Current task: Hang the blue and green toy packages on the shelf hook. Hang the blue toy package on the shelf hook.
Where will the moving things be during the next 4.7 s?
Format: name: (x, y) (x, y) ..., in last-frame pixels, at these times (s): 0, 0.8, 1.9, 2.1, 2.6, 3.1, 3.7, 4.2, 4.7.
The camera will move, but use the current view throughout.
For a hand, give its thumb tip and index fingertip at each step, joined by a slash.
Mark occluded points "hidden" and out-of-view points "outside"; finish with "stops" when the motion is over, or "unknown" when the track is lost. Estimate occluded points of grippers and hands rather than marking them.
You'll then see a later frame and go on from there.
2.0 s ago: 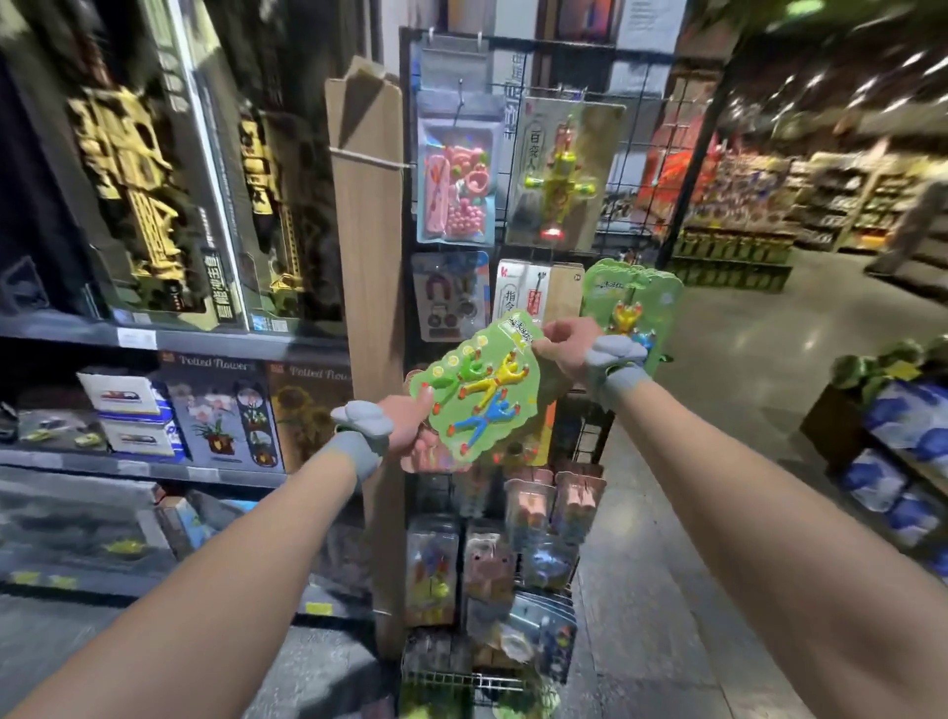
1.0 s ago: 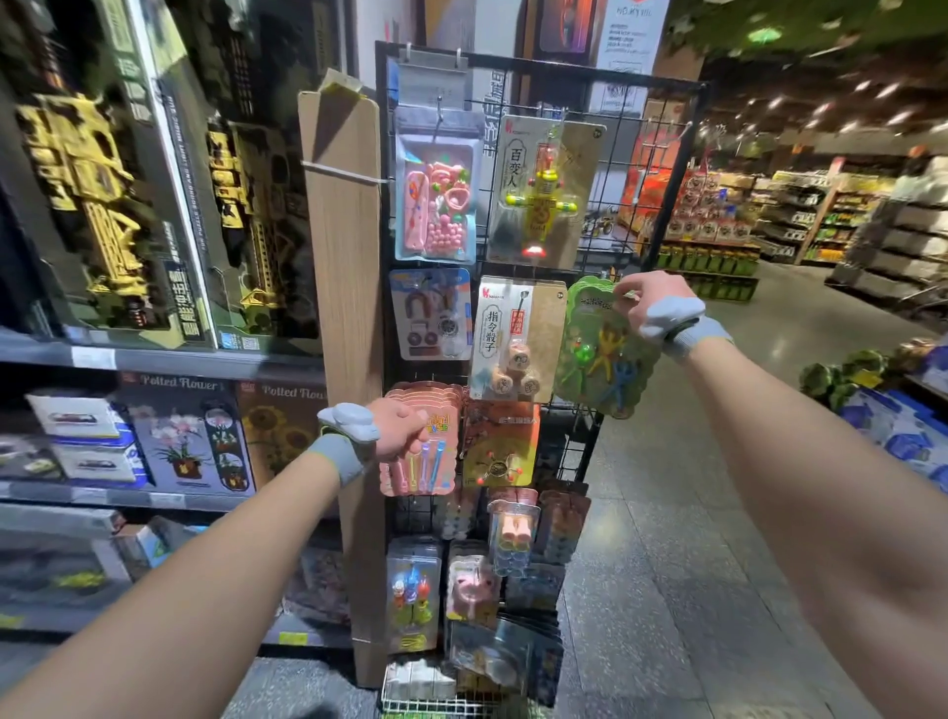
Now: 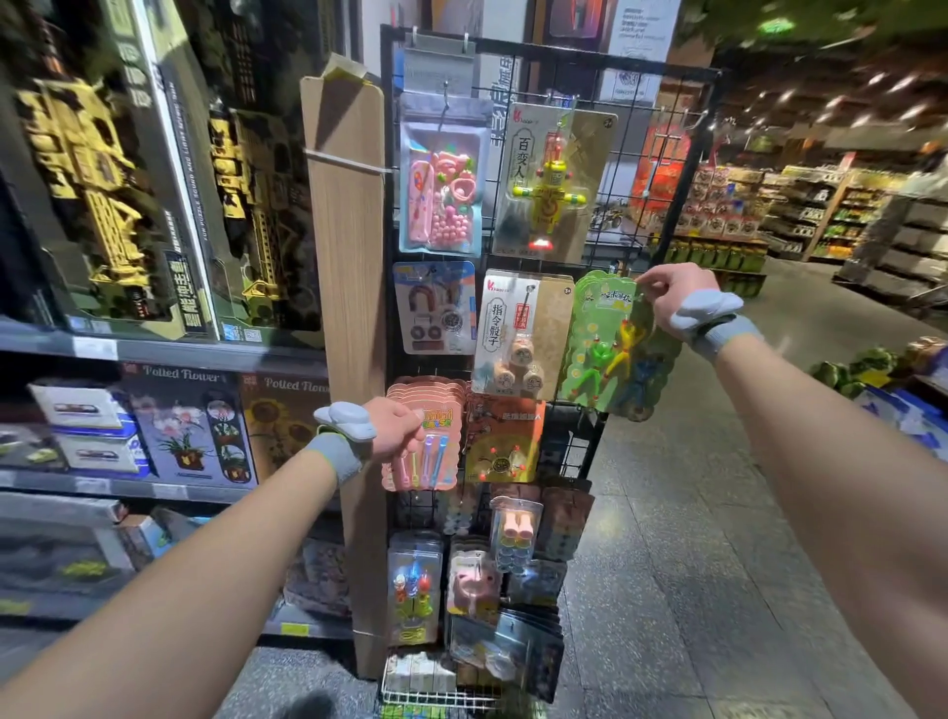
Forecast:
left hand: (423, 411)/(419, 438) (411, 451)/(410, 482) outside outside outside outside outside outside outside
right hand: (659, 298)/(635, 282) (651, 305)/(659, 280) outside outside outside outside outside outside outside

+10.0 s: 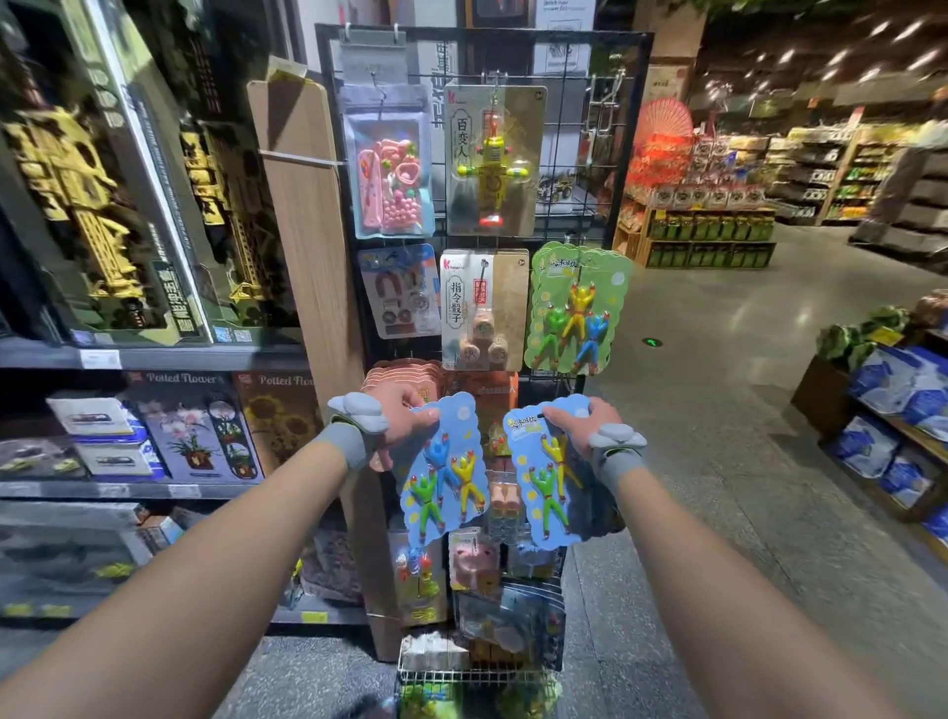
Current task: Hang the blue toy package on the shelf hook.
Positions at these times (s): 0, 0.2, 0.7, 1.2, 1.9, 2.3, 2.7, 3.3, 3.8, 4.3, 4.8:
blue package of climbing figures: (555, 471) (569, 454) (565, 443) (564, 436) (556, 423) (553, 413) (550, 409) (559, 400) stops
blue package of climbing figures: (443, 470) (455, 454) (453, 443) (455, 453) (468, 452) (469, 448) (472, 454) (481, 498) (487, 511) (499, 516) (555, 470)
left hand: (437, 409)/(418, 421) (451, 396)/(430, 406) (451, 388)/(432, 398) (451, 399)/(432, 408) (464, 402)/(450, 405) (466, 399)/(451, 404) (467, 403)/(454, 409) (467, 429)/(457, 449) (465, 434)/(441, 459) (481, 435)/(462, 461) (486, 424)/(469, 451)
right hand: (543, 405)/(588, 401) (558, 391)/(595, 397) (564, 388)/(599, 396) (576, 380)/(605, 393) (593, 401)/(599, 390) (582, 397)/(588, 383) (583, 406)/(589, 400) (541, 432)/(547, 455) (511, 420)/(506, 454) (487, 453)/(493, 452) (552, 418)/(562, 421)

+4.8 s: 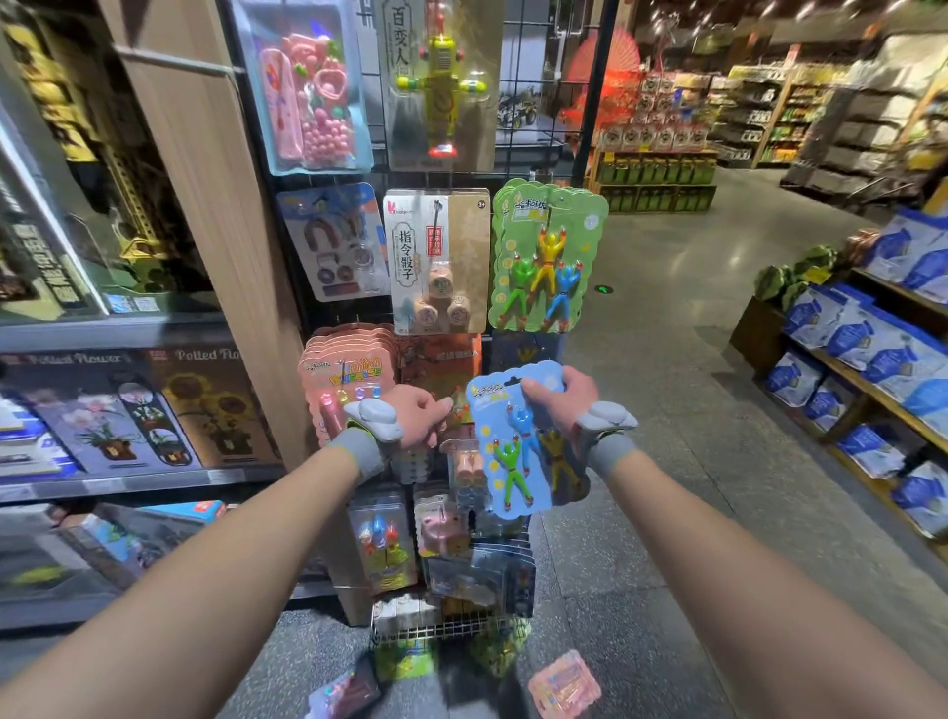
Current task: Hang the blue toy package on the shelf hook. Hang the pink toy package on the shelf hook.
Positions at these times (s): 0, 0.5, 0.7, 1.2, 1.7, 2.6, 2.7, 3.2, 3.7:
blue package of climbing figures: (527, 439) (548, 405) (546, 404) (536, 375) (519, 364) stops
left hand: (450, 396)/(432, 428) (445, 386)/(419, 412) (443, 394)/(414, 417) (420, 404)/(397, 427) (390, 442)/(378, 476) outside outside outside outside
right hand: (522, 383)/(533, 386) (559, 350)/(569, 364) (558, 347)/(576, 355) (565, 348)/(558, 340) (560, 366)/(563, 360) outside outside outside outside

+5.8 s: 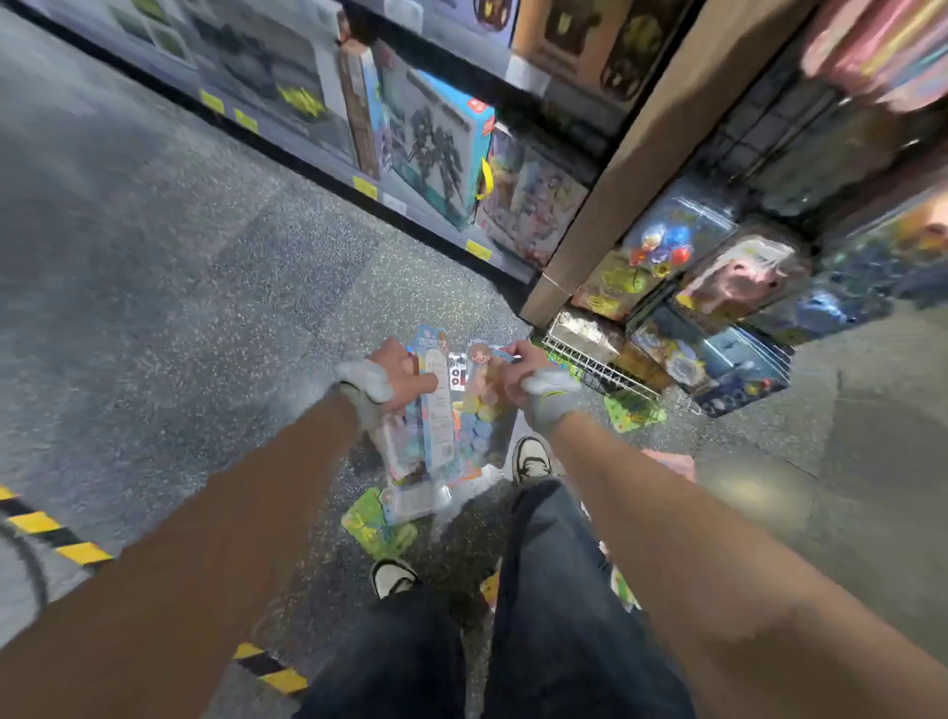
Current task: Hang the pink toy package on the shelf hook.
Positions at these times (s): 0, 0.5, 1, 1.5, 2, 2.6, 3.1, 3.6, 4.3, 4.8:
light blue package of pastel stamps: (484, 408) (587, 316) (774, 230) (830, 252) (828, 238) (812, 222) (810, 222) (819, 195) (838, 190) (834, 186)
light blue package of pastel stamps: (434, 403) (529, 309) (661, 196) (701, 175) (710, 167) (732, 171) (730, 164) (716, 169) (715, 180) (718, 199)
left hand: (433, 384)/(406, 385) (609, 258)/(537, 227) (829, 190)/(674, 146) (826, 183)/(737, 103) (821, 170)/(743, 101) (834, 178)/(761, 107) (831, 171)/(759, 102) (840, 168)/(707, 125) (841, 171)/(724, 107) (813, 168)/(746, 118)
right hand: (497, 368)/(500, 368) (627, 246)/(644, 245) (833, 114)/(838, 134) (926, 163)/(910, 153) (920, 174)/(913, 150) (907, 155)/(903, 137) (913, 156)/(905, 157) (919, 153)/(939, 154) (938, 151)/(924, 174) (923, 94)/(886, 147)

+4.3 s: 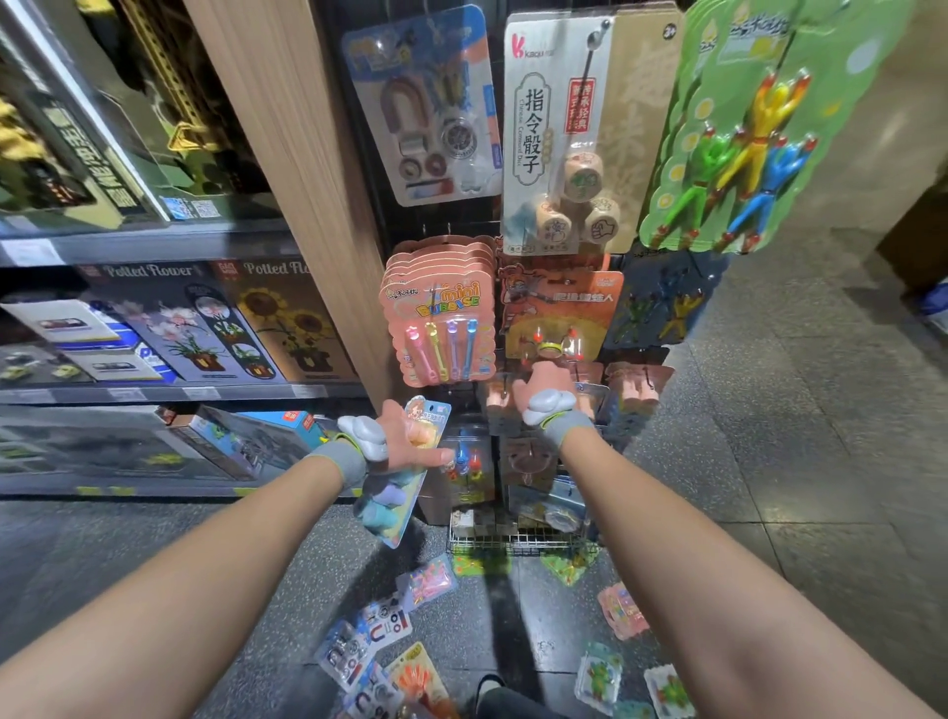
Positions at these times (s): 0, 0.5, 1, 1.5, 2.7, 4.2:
light blue package of pastel stamps: (403, 471) (411, 484) (429, 484) (443, 461) (453, 426) (442, 394)
left hand: (456, 451)/(391, 416) (444, 451)/(399, 425) (447, 469)/(431, 458) (441, 433)/(428, 439) (445, 395)/(414, 412) (310, 596)/(304, 613)
right hand: (526, 386)/(531, 399) (466, 395)/(476, 419) (463, 408)/(477, 431) (461, 418)/(481, 432) (462, 419)/(456, 407) (389, 594)/(386, 601)

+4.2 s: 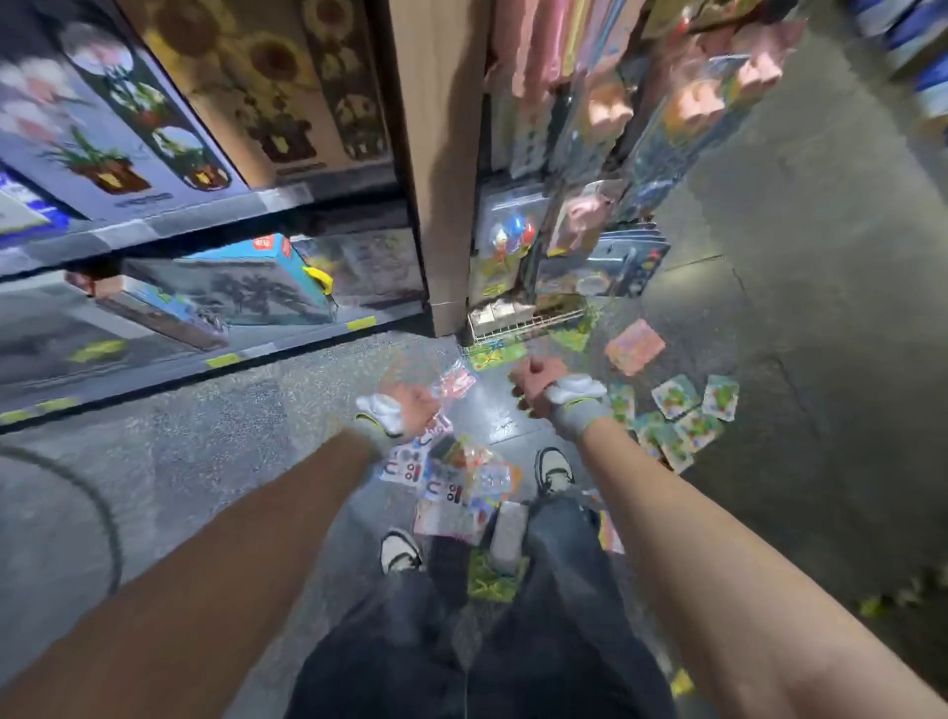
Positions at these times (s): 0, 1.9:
left hand: (430, 404)/(428, 422) (427, 518)/(430, 524)
right hand: (514, 377)/(511, 384) (480, 505)/(477, 477)

